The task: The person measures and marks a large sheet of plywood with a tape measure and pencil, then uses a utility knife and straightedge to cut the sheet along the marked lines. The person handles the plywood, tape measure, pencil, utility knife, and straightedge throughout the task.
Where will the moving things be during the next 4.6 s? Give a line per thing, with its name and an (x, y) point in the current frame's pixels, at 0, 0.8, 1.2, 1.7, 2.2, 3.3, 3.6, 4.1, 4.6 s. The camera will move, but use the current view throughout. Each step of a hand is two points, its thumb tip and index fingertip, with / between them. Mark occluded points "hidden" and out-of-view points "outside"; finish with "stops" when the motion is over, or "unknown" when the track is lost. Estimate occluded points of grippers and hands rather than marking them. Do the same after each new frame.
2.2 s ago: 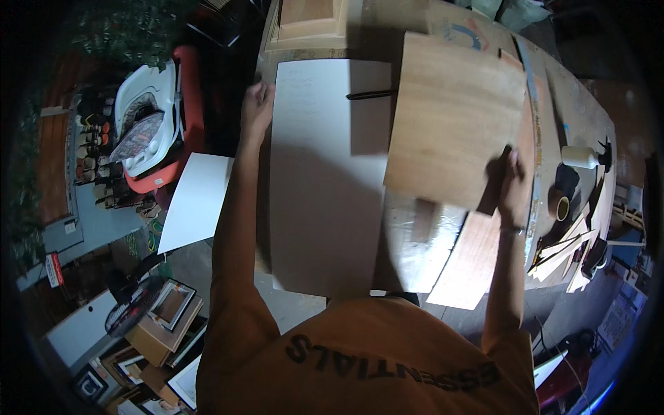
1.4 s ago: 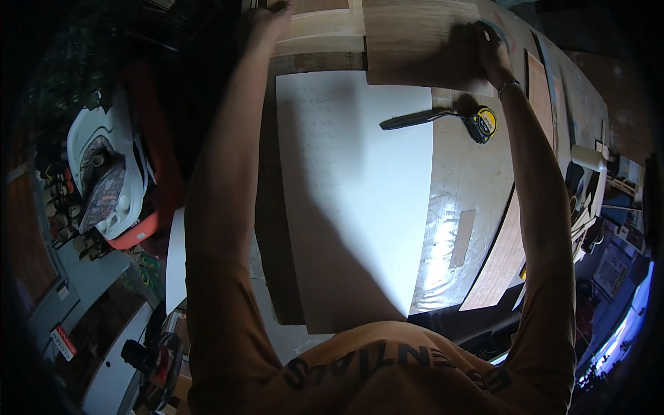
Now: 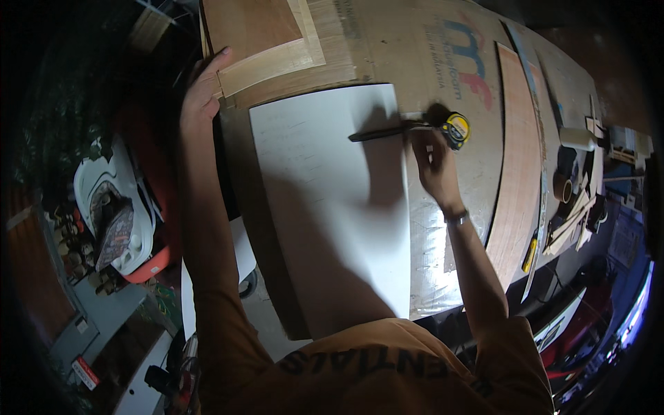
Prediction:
stack of small plywood pieces: (259, 36) (284, 58) stops
yellow and black pencil: hidden (544, 227) (542, 220) (488, 247) (348, 218) (454, 271) (500, 268) (546, 227) hidden
left hand: (227, 49)/(226, 47) (248, 222)/(232, 223) (339, 268)/(296, 264) (322, 260)/(292, 249) (302, 232)/(282, 211) (287, 229)/(276, 212) (265, 238)/(259, 228) (301, 315)/(296, 310) (346, 290)/(343, 283)
right hand: (419, 140)/(414, 133) (543, 241)/(540, 239) (541, 233)/(541, 230) (491, 247)/(489, 242) (332, 207)/(332, 204) (439, 275)/(437, 280) (494, 275)/(494, 276) (544, 238)/(543, 238) (505, 295)/(499, 300)

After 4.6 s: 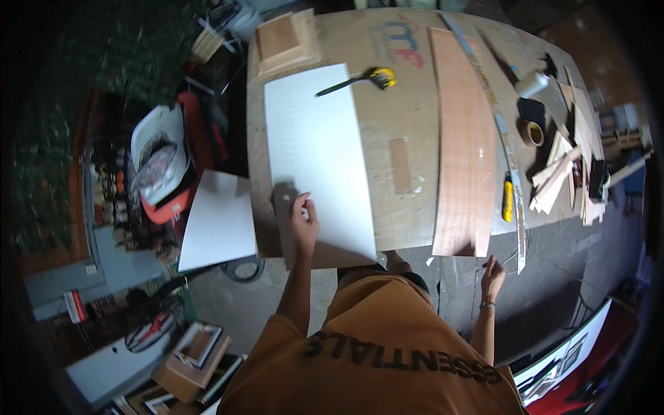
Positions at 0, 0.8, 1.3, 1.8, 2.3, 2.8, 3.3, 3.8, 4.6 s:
left hand: (310, 202)/(308, 195) (290, 200)/(286, 192) (277, 201)/(276, 192) (420, 217)/(423, 212) (501, 304)/(505, 300) (550, 294)/(550, 291) (560, 255)/(558, 252) (576, 240)/(574, 230) (487, 178)/(477, 170)
right hand: (493, 256)/(488, 267) (403, 332)/(404, 337) (387, 330)/(390, 332) (399, 340)/(394, 342) (446, 365)/(441, 365) (492, 341)/(486, 344) (552, 310)/(547, 313) (577, 262)/(573, 264) (563, 262)/(562, 263)

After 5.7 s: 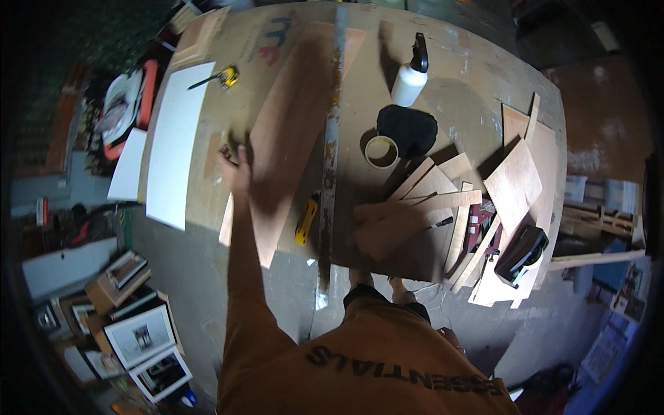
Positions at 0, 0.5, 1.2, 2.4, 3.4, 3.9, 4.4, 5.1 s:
yellow and black tape measure: (228, 76) (227, 73) (314, 179) (551, 345) (518, 369) (528, 367) (556, 357) (576, 334)
left hand: (242, 147)/(226, 147) (235, 73)/(229, 65) (286, 152)/(284, 132) (538, 329)/(538, 327) unknown
right hand: (437, 330)/(436, 334) (411, 345)/(411, 347) (421, 332)/(420, 332) (541, 339)/(536, 332) (509, 362)/(505, 362) (517, 361)/(514, 361) (548, 354)/(545, 356) (569, 334)/(568, 335)

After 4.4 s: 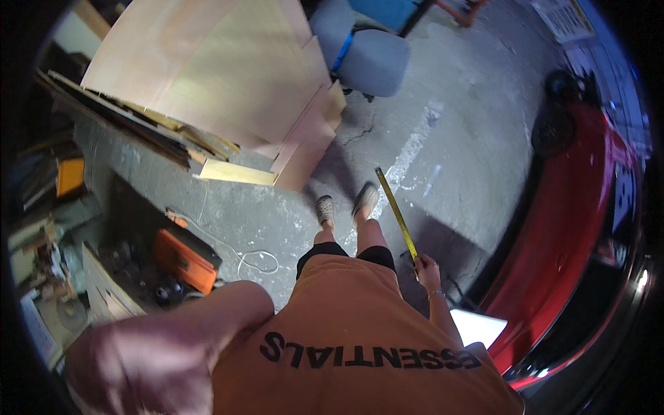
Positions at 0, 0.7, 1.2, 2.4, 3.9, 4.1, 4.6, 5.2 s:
yellow and black tape measure: (420, 266) (446, 165) (392, 47) (439, 72) outside outside (324, 122) (241, 302)
large plywood sheet: (237, 73) (237, 73) (237, 73) (301, 92) (264, 76) stops
right hand: (416, 258)/(417, 263) (439, 163)/(441, 166) (386, 47)/(387, 49) (434, 63)/(434, 70) outside outside (314, 128)/(317, 126) (241, 310)/(242, 305)

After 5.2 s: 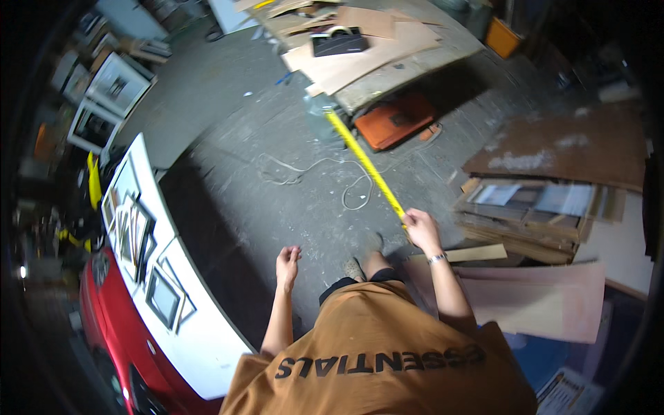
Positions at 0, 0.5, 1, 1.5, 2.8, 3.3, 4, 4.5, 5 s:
yellow and black tape measure: (410, 225) (356, 217) (381, 270) (379, 301) (348, 328) (252, 266) (163, 187) (117, 155) (131, 97)
large plywood sheet: (508, 304) (508, 304) (508, 304) (514, 296) (503, 264) (330, 250) (207, 162) (155, 127) (170, 74)
left hand: (296, 248)/(298, 249) (287, 229)/(292, 234) (395, 252)/(396, 262) (389, 280)/(387, 290) (332, 292)/(373, 303) (247, 243)/(254, 248) (158, 166)/(163, 166) (112, 138)/(117, 135) (129, 80)/(132, 78)
right hand: (402, 219)/(403, 221) (350, 202)/(358, 202) (447, 266)/(461, 262) (545, 308)/(558, 304) unknown

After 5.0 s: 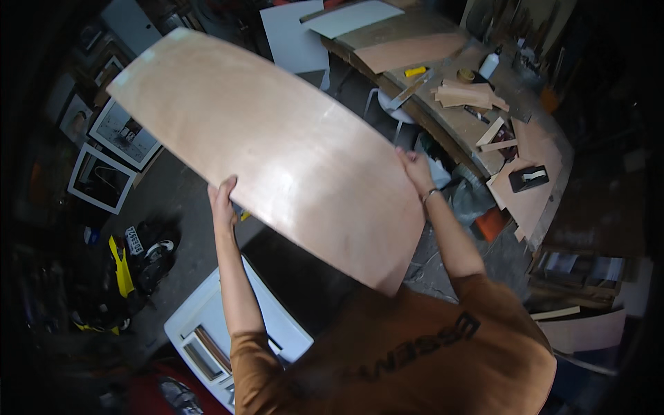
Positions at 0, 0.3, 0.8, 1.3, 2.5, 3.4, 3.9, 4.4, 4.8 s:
yellow and black tape measure: (242, 215) (255, 133) (291, 96) (301, 60) (299, 48) (297, 47) (315, 48) (322, 38) (317, 27)
large plywood sheet: (280, 156) (311, 84) (317, 50) (335, 30) (351, 52) (344, 62) (357, 48) (360, 46) (358, 40)
yellow utility knife: (416, 72) (416, 72) (416, 72) hidden (426, 94) (435, 93) (423, 83) (432, 85) (432, 85)
long metal straightedge: (431, 75) (431, 75) (431, 75) (431, 75) (431, 75) (444, 61) (444, 50) stops
left hand: (231, 177)/(228, 167) (260, 96)/(263, 98) (298, 76)/(303, 81) (310, 49)/(313, 53) (314, 42)/(310, 51) (307, 40)/(305, 47) (336, 50)/(327, 58) (331, 34)/(333, 41) (327, 24)/(328, 30)
right hand: (398, 146)/(403, 166) (419, 107)/(422, 128) (428, 78)/(433, 94) (416, 52)/(423, 65) (416, 91)/(429, 95) (429, 89)/(440, 90) (420, 81)/(431, 81) (411, 64)/(417, 59) (456, 100)/(459, 105)

